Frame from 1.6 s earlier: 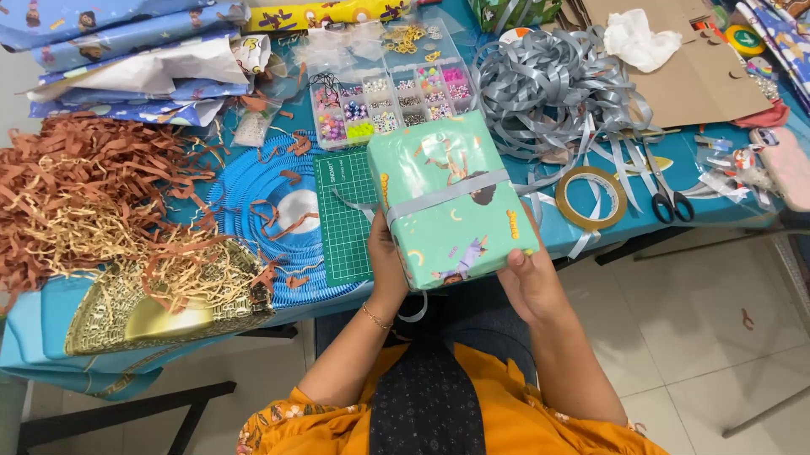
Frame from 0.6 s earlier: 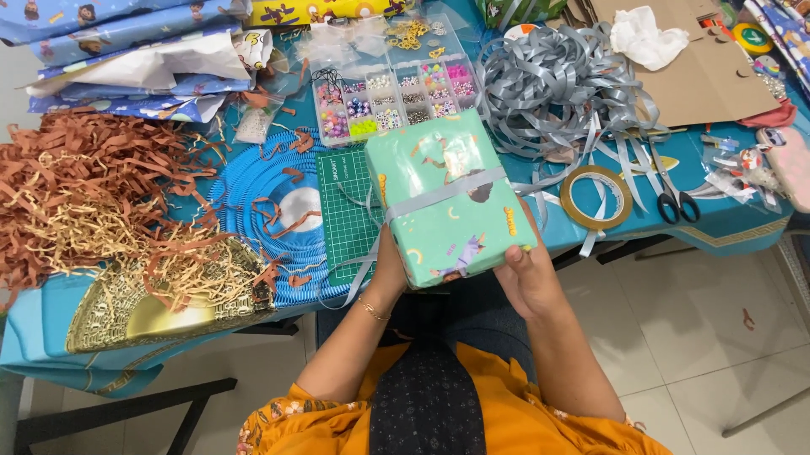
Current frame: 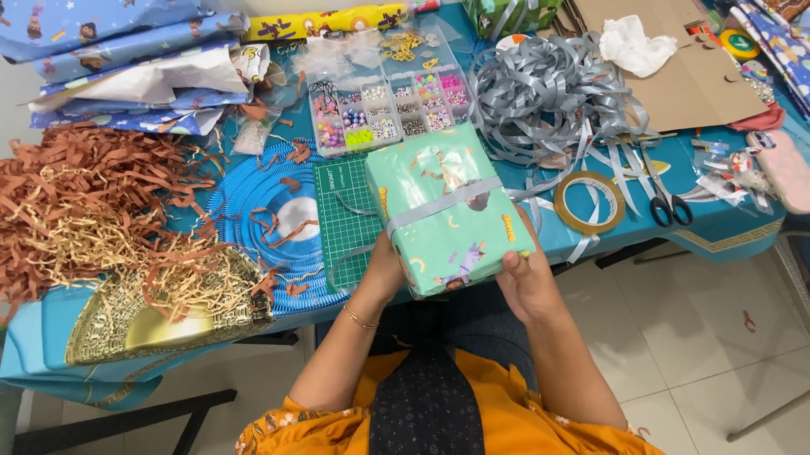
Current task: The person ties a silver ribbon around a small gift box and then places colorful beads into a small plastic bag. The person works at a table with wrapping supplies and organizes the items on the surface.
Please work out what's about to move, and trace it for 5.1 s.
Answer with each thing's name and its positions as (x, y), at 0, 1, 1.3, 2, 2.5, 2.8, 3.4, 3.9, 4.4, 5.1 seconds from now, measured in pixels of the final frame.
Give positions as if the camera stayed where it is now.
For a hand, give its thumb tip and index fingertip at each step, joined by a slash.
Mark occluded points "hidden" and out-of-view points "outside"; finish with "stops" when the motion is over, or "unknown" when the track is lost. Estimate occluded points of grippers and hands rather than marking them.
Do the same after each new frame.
mint green wrapped gift box: (448, 209) (462, 229) (474, 238) (425, 203) (394, 151) (408, 170) (422, 195) (423, 193) (418, 199) (410, 198)
silver ribbon length: (445, 202) (458, 227) (473, 231) (428, 199) (400, 145) (416, 164) (430, 189) (431, 186) (429, 191) (424, 193)
left hand: (377, 244)/(390, 231) (412, 172)/(438, 204) (407, 163)/(434, 212) (365, 196)/(390, 210) (337, 145)/(371, 157) (356, 165)/(371, 173) (390, 194)/(356, 184) (366, 175)/(344, 157) (419, 172)/(420, 153) (412, 163)/(414, 148)
right hand: (511, 252)/(498, 200) (560, 234)/(505, 205) (575, 231)/(518, 210) (539, 174)/(484, 166) (488, 193)/(478, 172) (492, 192)/(487, 188) (459, 194)/(476, 187) (463, 160)/(477, 156) (441, 228)/(450, 155) (441, 238)/(432, 155)

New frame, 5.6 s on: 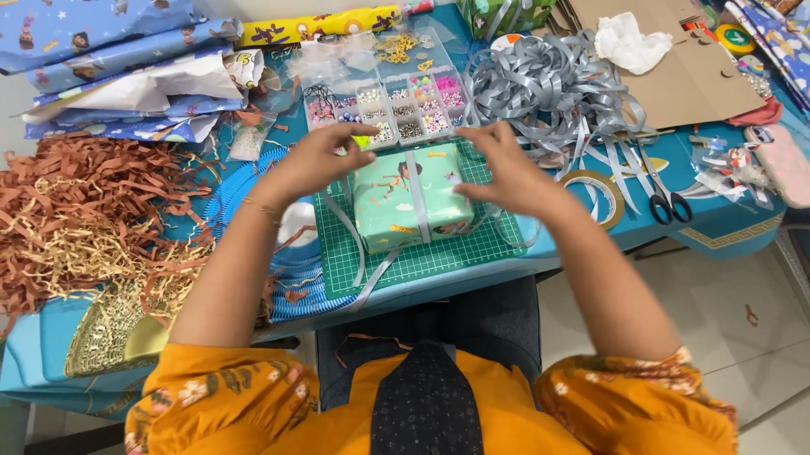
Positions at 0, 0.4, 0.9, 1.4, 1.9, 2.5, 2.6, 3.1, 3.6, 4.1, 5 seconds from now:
left hand: (370, 157)/(375, 134) (290, 153)/(299, 114) (300, 152)/(320, 100) (286, 36)/(311, 47) (381, 11)/(377, 8) (417, 17)/(398, 20) (398, 25)/(393, 20) (372, 48)/(401, 46) (399, 56)/(360, 19) (356, 37)/outside (243, 170)/(239, 159)
right hand: (458, 190)/(457, 131) (513, 198)/(502, 186) (523, 90)/(487, 78) outside/(516, 8) outside/(438, 24) outside/(404, 25) outside/(411, 5) outside/(370, 4) (382, 1)/(355, 6) (399, 34)/(381, 30) (560, 158)/(546, 159)

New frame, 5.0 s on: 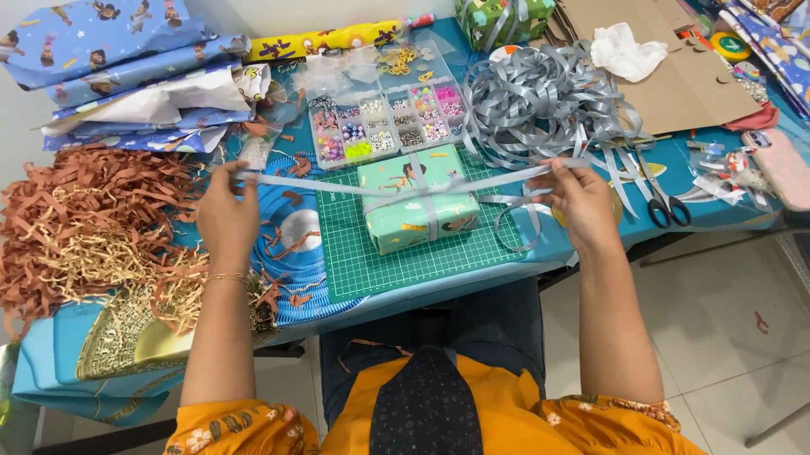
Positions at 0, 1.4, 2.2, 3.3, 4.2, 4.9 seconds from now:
mint green wrapped gift box: (418, 197) (418, 197) (415, 217) (421, 219) stops
silver ribbon length: (420, 192) (421, 189) (428, 201) (425, 206) (435, 208) (433, 211)
left hand: (249, 178)/(245, 167) (372, 161)/(369, 161) (368, 189)/(373, 200) (377, 186)/(369, 213) (373, 191)/(370, 218) (358, 186)/(366, 189)
right hand: (555, 163)/(542, 165) (471, 202)/(474, 202) (464, 168)/(457, 167) (462, 224)/(468, 196) (477, 234)/(471, 231) (482, 229)/(473, 223)

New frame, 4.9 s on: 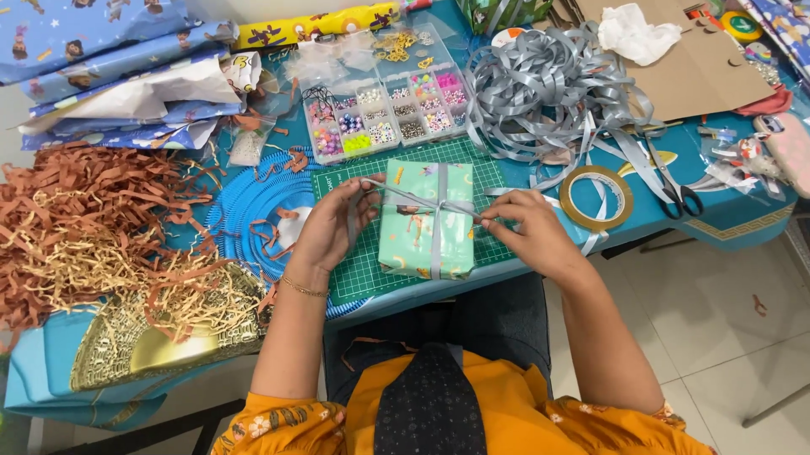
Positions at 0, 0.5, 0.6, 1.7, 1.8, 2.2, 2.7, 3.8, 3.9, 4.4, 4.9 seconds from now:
left hand: (359, 182)/(368, 185) (385, 170)/(390, 164) (390, 170)/(396, 165) (437, 207)/(440, 206) (437, 206)/(442, 205) (431, 199)/(439, 199) (414, 178)/(425, 177) (439, 190)/(437, 183) (436, 188)/(434, 184) (435, 193)/(437, 188) (435, 186)/(435, 184)
right hand: (490, 224)/(480, 218) (486, 229)/(484, 226) (483, 227)/(482, 225) (527, 235)/(533, 197) (492, 232)/(492, 213) (478, 190)/(471, 200) (446, 197)/(447, 201) (447, 197)/(445, 181) (446, 194)/(445, 179) (458, 180)/(447, 174) (440, 206)/(441, 191)

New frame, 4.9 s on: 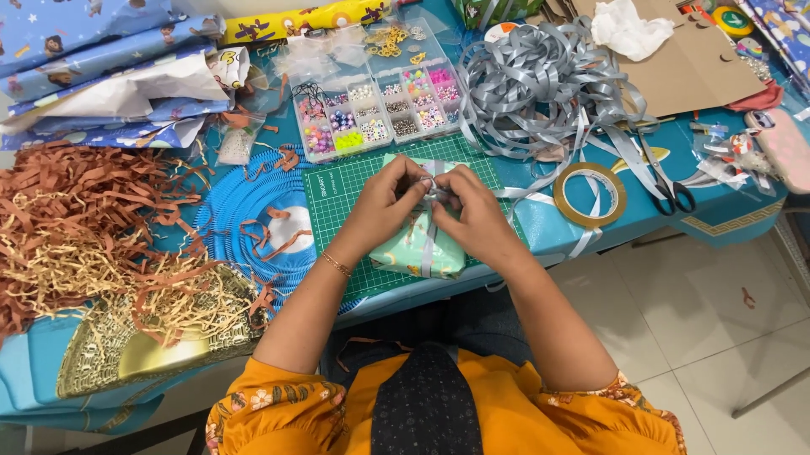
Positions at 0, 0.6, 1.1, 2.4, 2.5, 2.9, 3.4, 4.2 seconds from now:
left hand: (427, 183)/(427, 182) (420, 176)/(426, 182) (391, 167)/(393, 168) (432, 206)/(432, 193) (430, 205)/(430, 198) (427, 202)/(425, 196) (430, 198)/(424, 199) (388, 205)/(377, 204)
right hand: (433, 203)/(433, 189) (435, 188)/(432, 184) (470, 219)/(474, 225) (465, 201)/(452, 192) (450, 211)/(451, 202) (448, 217)/(444, 209) (464, 190)/(469, 192) (497, 190)/(491, 195)

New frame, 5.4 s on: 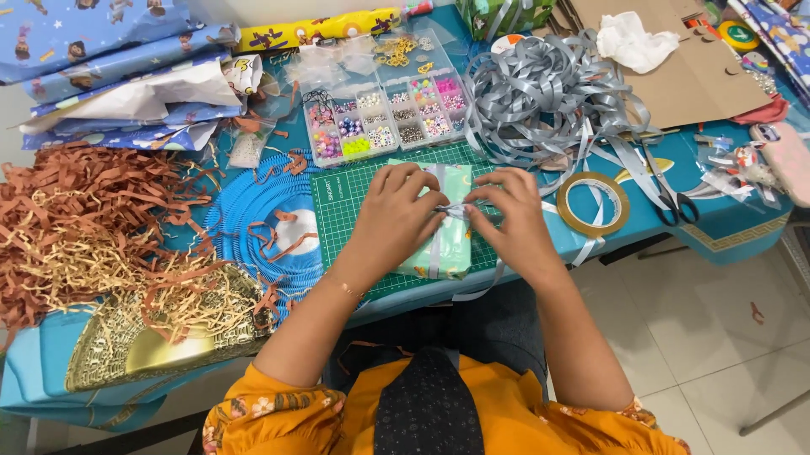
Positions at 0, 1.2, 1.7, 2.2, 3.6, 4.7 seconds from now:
mint green wrapped gift box: (427, 219) (424, 217) (423, 215) (426, 218) (533, 25) outside
silver ribbon length: (452, 209) (437, 205) (433, 202) (431, 207) (537, 3) outside
left hand: (440, 214)/(440, 204) (404, 225)/(372, 191) (427, 274)/(365, 220) (433, 267)/(346, 213) (526, 80)/(450, 11) outside
right hand: (468, 207)/(466, 200) (458, 232)/(471, 233) (448, 166)/(441, 154) (441, 177)/(440, 166) (575, 81)/(614, 38) outside

